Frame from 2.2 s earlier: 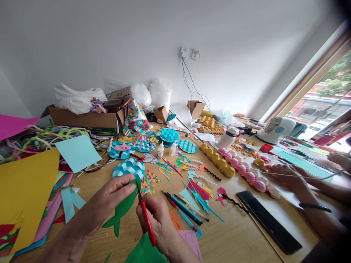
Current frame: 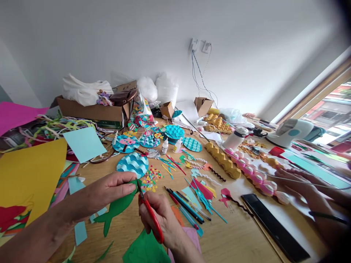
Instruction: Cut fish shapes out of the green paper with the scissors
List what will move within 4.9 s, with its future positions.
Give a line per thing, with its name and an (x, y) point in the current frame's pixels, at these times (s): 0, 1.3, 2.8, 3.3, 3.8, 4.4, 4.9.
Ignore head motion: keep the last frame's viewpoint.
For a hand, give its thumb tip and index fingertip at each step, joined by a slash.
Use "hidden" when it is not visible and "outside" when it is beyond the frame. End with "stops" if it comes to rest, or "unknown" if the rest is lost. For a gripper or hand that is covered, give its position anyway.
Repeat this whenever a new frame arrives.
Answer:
red-handled scissors: (149, 210) (141, 222) (141, 200) (139, 200) (156, 185) (156, 186) (148, 192)
green paper fish cutout: (119, 205) (94, 209) (49, 188) outside outside stops
angular green paper trimming: hidden (121, 202) (121, 231) (121, 231) (124, 228) (91, 233) hidden
curved green paper sliver: (104, 253) (104, 253) (104, 253) (104, 253) (104, 253) outside outside
left hand: (138, 185)/(141, 182) (120, 196)/(114, 200) (47, 179)/(42, 178) outside (101, 233)/(110, 229) (78, 235)/(76, 247) unknown
right hand: (134, 204)/(143, 217) (125, 218)/(143, 227) (125, 213)/(133, 204) (122, 212)/(133, 207) (143, 189)/(149, 189) (143, 190)/(149, 188) (135, 197)/(142, 194)

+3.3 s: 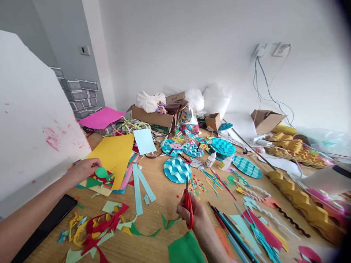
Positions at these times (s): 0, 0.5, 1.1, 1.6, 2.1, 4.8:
red-handled scissors: (188, 202) (207, 196) (207, 196) (199, 198) (225, 201) (197, 243)
angular green paper trimming: (169, 222) (172, 221) (152, 210) hidden hidden hidden
pile of multicolored paper scraps: (99, 230) (99, 230) (102, 249) (122, 226) (140, 205) (140, 205)
left hand: (101, 169)/(100, 170) (153, 215)/(159, 216) (142, 207)/(140, 215) unknown
right hand: (174, 205)/(182, 206) (194, 194)/(198, 196) (194, 194)/(198, 195) (187, 197)/(191, 197) (209, 208)/(215, 207) outside/(199, 254)

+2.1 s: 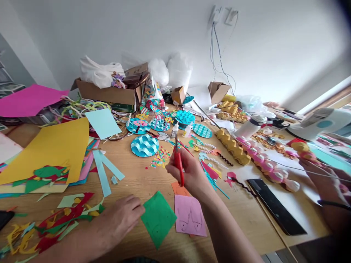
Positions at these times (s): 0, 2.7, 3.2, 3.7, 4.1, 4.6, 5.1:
red-handled scissors: (178, 159) (164, 196) (165, 193) (180, 161) (183, 150) (174, 146) (154, 166)
green paper with fish outlines: (159, 218) hidden hidden (163, 178) (153, 156) (148, 138) (115, 104)
right hand: (166, 169)/(171, 166) (164, 215)/(165, 203) (163, 212)/(166, 198) (163, 168)/(171, 165) (166, 153)/(172, 152) (158, 152)/(166, 147) (146, 167)/(153, 172)

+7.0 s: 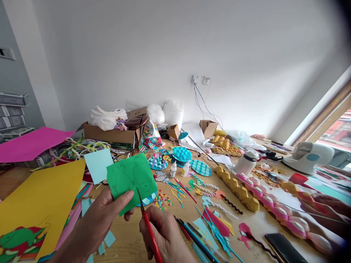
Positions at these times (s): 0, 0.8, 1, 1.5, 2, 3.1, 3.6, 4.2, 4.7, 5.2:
red-handled scissors: (148, 222) (149, 221) (149, 221) (150, 220) (150, 220) (151, 223) (151, 225) (157, 225) (159, 224) (154, 224)
green paper with fish outlines: (131, 182) (133, 184) (134, 184) (135, 186) (135, 186) (135, 189) (129, 186) (132, 192) (137, 197) (137, 196)
left hand: (135, 192)/(130, 202) (135, 190)/(132, 197) (134, 191)/(133, 197) (139, 193)/(142, 195) (138, 188)/(140, 185) (140, 188)/(143, 182) (134, 183)/(131, 182) (139, 187)/(141, 180) (143, 191)/(146, 185) (141, 191)/(146, 184)
right hand: (136, 216)/(144, 235) (138, 214)/(144, 235) (139, 212)/(146, 235) (141, 212)/(146, 233) (138, 212)/(150, 234) (137, 213)/(151, 232) (140, 224)/(151, 239) (144, 218)/(151, 237) (146, 215)/(151, 237) (143, 218)/(151, 233)

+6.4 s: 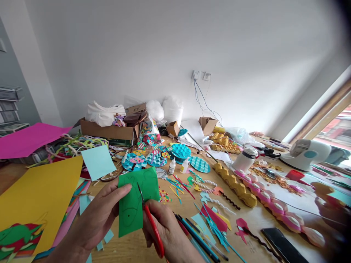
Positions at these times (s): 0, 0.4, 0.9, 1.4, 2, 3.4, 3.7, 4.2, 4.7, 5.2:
red-handled scissors: (150, 217) (150, 217) (151, 218) (152, 219) (161, 210) (162, 188) (150, 173) (132, 168) (135, 193) (133, 205)
green paper with fish outlines: (137, 197) (139, 199) (139, 205) (140, 210) (119, 216) (131, 190) (115, 181) (93, 172) (92, 169) (95, 168)
left hand: (136, 182)/(141, 176) (137, 185)/(142, 181) (141, 191)/(146, 188) (146, 196)/(149, 193) (129, 192)/(133, 193) (138, 193)/(131, 206) (129, 188)/(115, 204) (112, 177)/(100, 193) (117, 172)/(109, 187) (125, 168)/(119, 173)
right hand: (137, 207)/(144, 228) (142, 205)/(146, 228) (143, 202)/(145, 227) (147, 202)/(138, 225) (154, 199)/(154, 220) (145, 198)/(153, 190) (130, 182)/(142, 176) (107, 176)/(125, 171) (122, 190)/(129, 194) (125, 206)/(132, 208)

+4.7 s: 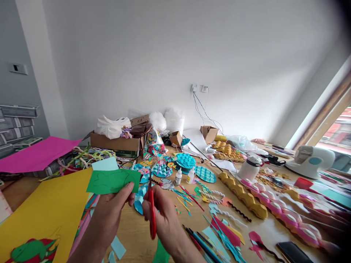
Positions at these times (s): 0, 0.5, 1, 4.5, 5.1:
red-handled scissors: (151, 203) (150, 216) (149, 215) (156, 220) (155, 219)
green paper with fish outlines: (114, 181) (117, 180) (118, 181) (126, 183) (127, 184)
left hand: (135, 183)/(128, 198) (142, 180)/(136, 185) (141, 180)/(137, 189) (144, 188)/(140, 203) (142, 182)/(136, 199)
right hand: (140, 200)/(146, 204) (142, 216)/(149, 219) (138, 206)/(147, 222) (141, 210)/(148, 226) (142, 208)/(149, 227)

